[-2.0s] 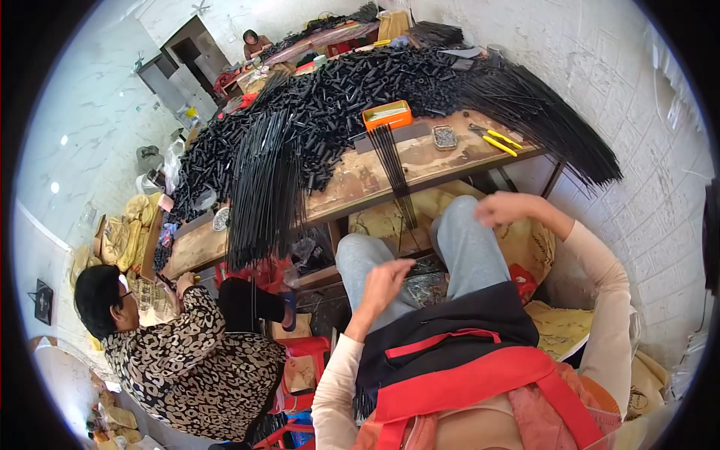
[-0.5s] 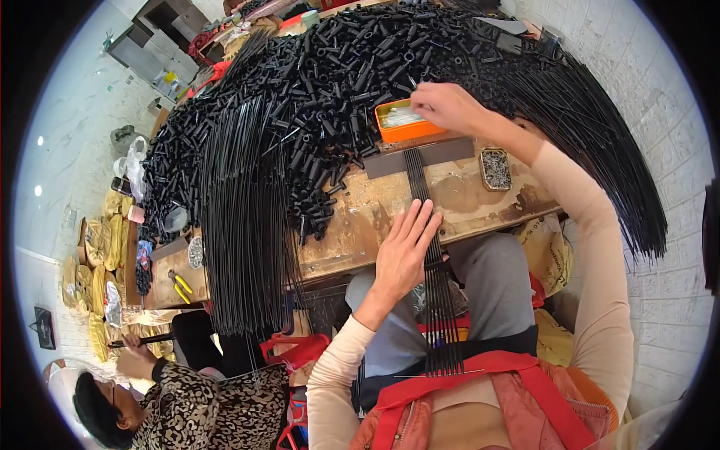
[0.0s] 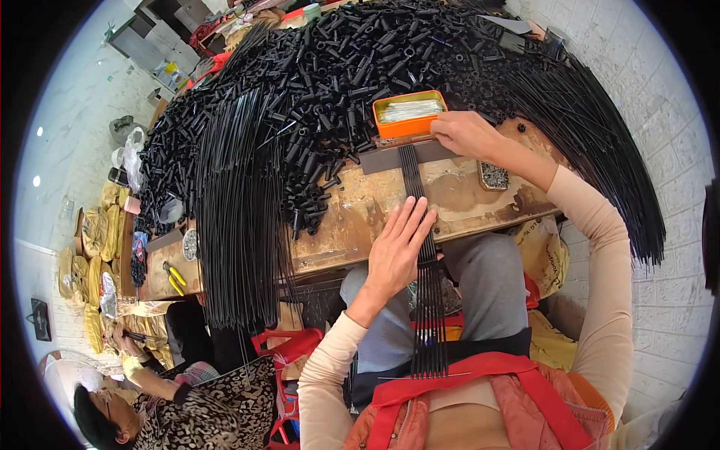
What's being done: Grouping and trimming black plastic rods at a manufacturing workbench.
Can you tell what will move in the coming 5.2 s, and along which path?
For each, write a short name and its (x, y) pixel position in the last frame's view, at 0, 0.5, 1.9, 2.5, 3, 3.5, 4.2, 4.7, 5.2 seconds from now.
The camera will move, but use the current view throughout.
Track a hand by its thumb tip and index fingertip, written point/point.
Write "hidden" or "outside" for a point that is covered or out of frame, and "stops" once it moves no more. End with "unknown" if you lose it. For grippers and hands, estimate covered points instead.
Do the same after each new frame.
bundle of thin black rods: (426, 253) (426, 252) hidden (422, 252) (423, 252) (429, 255) (530, 366) (481, 445) (480, 375)
thin metal wire: (419, 138) (408, 142) (406, 141) (405, 141) (399, 143) (408, 139) hidden hidden hidden
right hand: (442, 135)/(439, 131) (442, 138)/(428, 135) (433, 137)/(428, 136) (434, 137)/(428, 136) (423, 139)/(416, 135) (435, 128)/(427, 115) (482, 86)/(461, 110) (510, 283)/(495, 262) (475, 261)/(464, 285)

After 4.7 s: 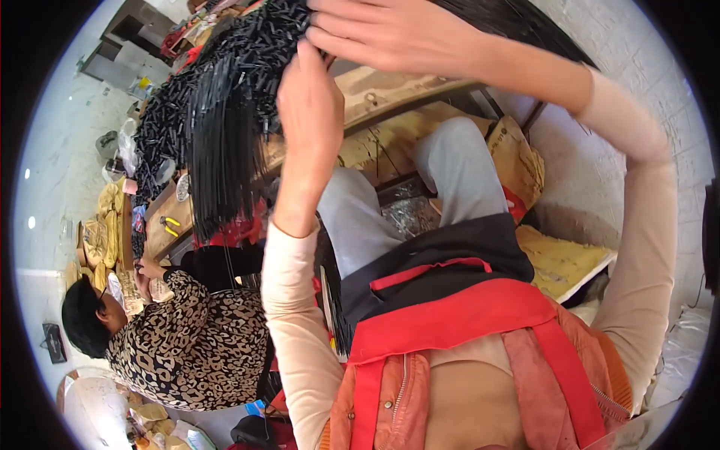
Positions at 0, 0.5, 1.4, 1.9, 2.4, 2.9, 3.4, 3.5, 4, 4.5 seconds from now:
bundle of thin black rods: (323, 54) (401, 140) (374, 162) (375, 158) (383, 159) (412, 243) (416, 257) (417, 256) (417, 253) (416, 250)
thin metal wire: hidden hidden (366, 146) (368, 145) (375, 142) (359, 158) (361, 181) (363, 181) (367, 177) (365, 174)
black plastic tubular runner: hidden hidden hidden hidden (281, 86) (410, 133) (311, 210) (314, 209) stops
left hand: (320, 63)/(318, 60) (416, 169)/(419, 159) (293, 95)/(298, 91) (262, 69)/(258, 64) (286, 89)/(282, 88) (456, 139)/(456, 119) (326, 195)/(331, 187) (329, 194)/(334, 189) (332, 191)/(339, 186) (334, 190)/(339, 184)
right hand: (355, 35)/(330, 21) (377, 84)/(381, 113) (361, 165)/(366, 164) (363, 161)/(368, 161) (369, 159)/(372, 159) (373, 180)/(366, 195) (374, 217)/(372, 218) (374, 215)/(373, 218) stops

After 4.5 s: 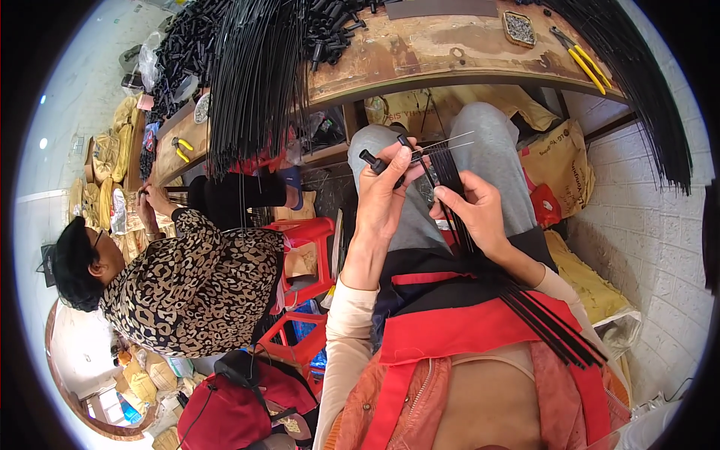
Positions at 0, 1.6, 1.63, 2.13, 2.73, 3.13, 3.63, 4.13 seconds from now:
bundle of thin black rods: (475, 253) (474, 258) (474, 259) (474, 256) (469, 251) (472, 264) (476, 268) (473, 257)
thin metal wire: (443, 143) (438, 152) (439, 152) (440, 148) (455, 157) (452, 156) (449, 155) (445, 150)
small black plastic cap: (404, 142) (412, 151) (413, 151) (414, 149) (435, 163) (433, 157) (432, 153) hidden
black plastic tubular runner: (374, 162) (378, 173) (379, 174) (385, 169) (405, 172) (404, 173) (379, 158) (420, 127)
left hand: (402, 150)/(408, 143) (411, 171)/(417, 152) (411, 173)/(417, 153) (411, 171)/(420, 161) (425, 175)/(436, 169) (429, 175)/(436, 170) (407, 143)/(423, 126) (411, 132)/(427, 122)
right hand: (440, 190)/(440, 190) (440, 185)/(434, 186) (440, 186)/(434, 188) (441, 186)/(433, 189) (454, 194)/(441, 191) (453, 190)/(441, 183) (453, 191)/(440, 185) (447, 187)/(439, 185)

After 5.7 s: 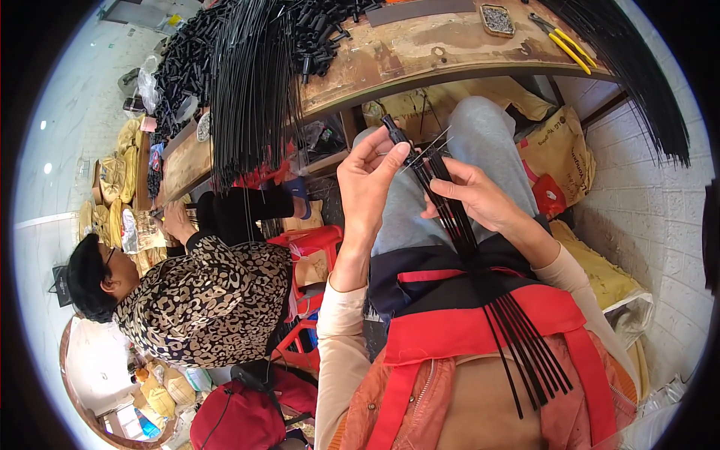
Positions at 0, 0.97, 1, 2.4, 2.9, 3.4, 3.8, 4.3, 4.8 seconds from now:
bundle of thin black rods: (468, 254) (470, 252) (469, 250) (408, 164) (410, 167) (410, 172) (407, 162) (386, 165) (395, 160)
thin metal wire: (429, 148) (433, 145) (434, 142) (398, 112) (401, 115) (400, 120) (406, 105) (409, 119) (410, 113)
black plastic tubular runner: (395, 132) (400, 137) (400, 134) (360, 100) (361, 104) (358, 112) (367, 91) (365, 98) (374, 94)
left hand: (404, 148)/(392, 130) (410, 174)/(402, 142) (411, 172)/(403, 144) (381, 140)/(377, 112) (383, 148)/(377, 117) (384, 150)/(378, 123) (379, 127)/(389, 113) (403, 141)/(390, 126) (411, 138)/(404, 126)
right hand: (435, 182)/(423, 179) (434, 185)/(419, 183) (433, 181)/(419, 179) (407, 143)/(401, 141) (410, 149)/(407, 149) (408, 155)/(405, 156) (418, 142)/(412, 141) (408, 152)/(411, 146) (409, 149)/(414, 143)

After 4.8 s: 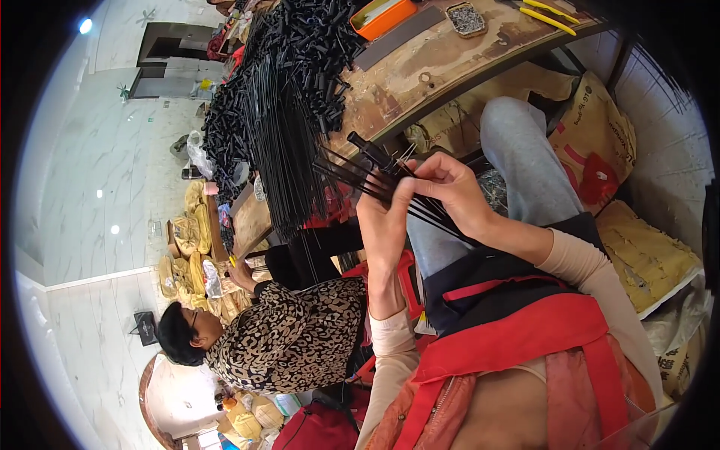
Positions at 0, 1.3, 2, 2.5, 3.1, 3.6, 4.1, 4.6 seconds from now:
bundle of thin black rods: (403, 200) (415, 206) (440, 205) (448, 183) (440, 198) (445, 201) (451, 214) (440, 205)
thin metal wire: (405, 154) (417, 166) (453, 177) (469, 166) (463, 181) (465, 176) (480, 199) (460, 187)
black plastic tubular runner: (368, 148) (386, 166) (421, 163) (432, 149) (425, 163) (434, 161) (457, 179) (432, 171)
yellow-handled pliers: (542, 13) (542, 13) outside (548, 106) (497, 185) (480, 179) (507, 225) (487, 207)
left hand: (410, 179)/(403, 168) (422, 180)/(422, 174) (455, 189)/(459, 179) (475, 174)/(478, 166) (466, 189)/(469, 163) (468, 193)/(470, 160) (484, 216)/(490, 179) (469, 208)/(479, 172)
right hand: (414, 187)/(418, 180) (432, 188)/(414, 194) (530, 41)/(535, 24) (545, 104)/(540, 112) (540, 177)/(500, 154) (526, 172)/(482, 148) (525, 248)/(527, 216) (537, 235)/(539, 201)

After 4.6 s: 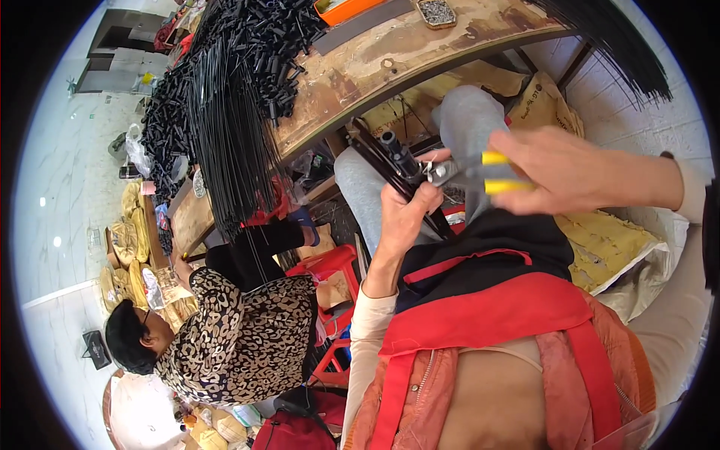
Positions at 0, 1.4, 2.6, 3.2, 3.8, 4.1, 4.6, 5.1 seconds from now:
bundle of thin black rods: (405, 186) (417, 185) (400, 185) (407, 189) (404, 187) (400, 189) (397, 186) (391, 190)
thin metal wire: (426, 168) (443, 165) (419, 162) (431, 170) hidden hidden hidden hidden
black plastic tubular runner: (397, 152) (415, 147) (390, 148) (403, 150) (399, 148) (396, 151) (391, 147) (386, 152)
yellow-handled pliers: (481, 173) (512, 183) (466, 156) (472, 163) (468, 171) (464, 161) (448, 159) (449, 178)
left hand: (439, 187)/(443, 154) (442, 183)/(440, 177) (427, 174)/(425, 178) (435, 179)/(432, 181) (434, 176)/(424, 148) (432, 177)/(425, 151) (430, 176)/(434, 151) (418, 180)/(426, 155)
right hand: (509, 210)/(508, 179) (495, 178)/(524, 211) (496, 156)/(459, 128) (501, 154)/(471, 126) (505, 191)/(485, 162) (502, 197)/(491, 160) (497, 174)/(491, 142) (473, 197)/(481, 183)

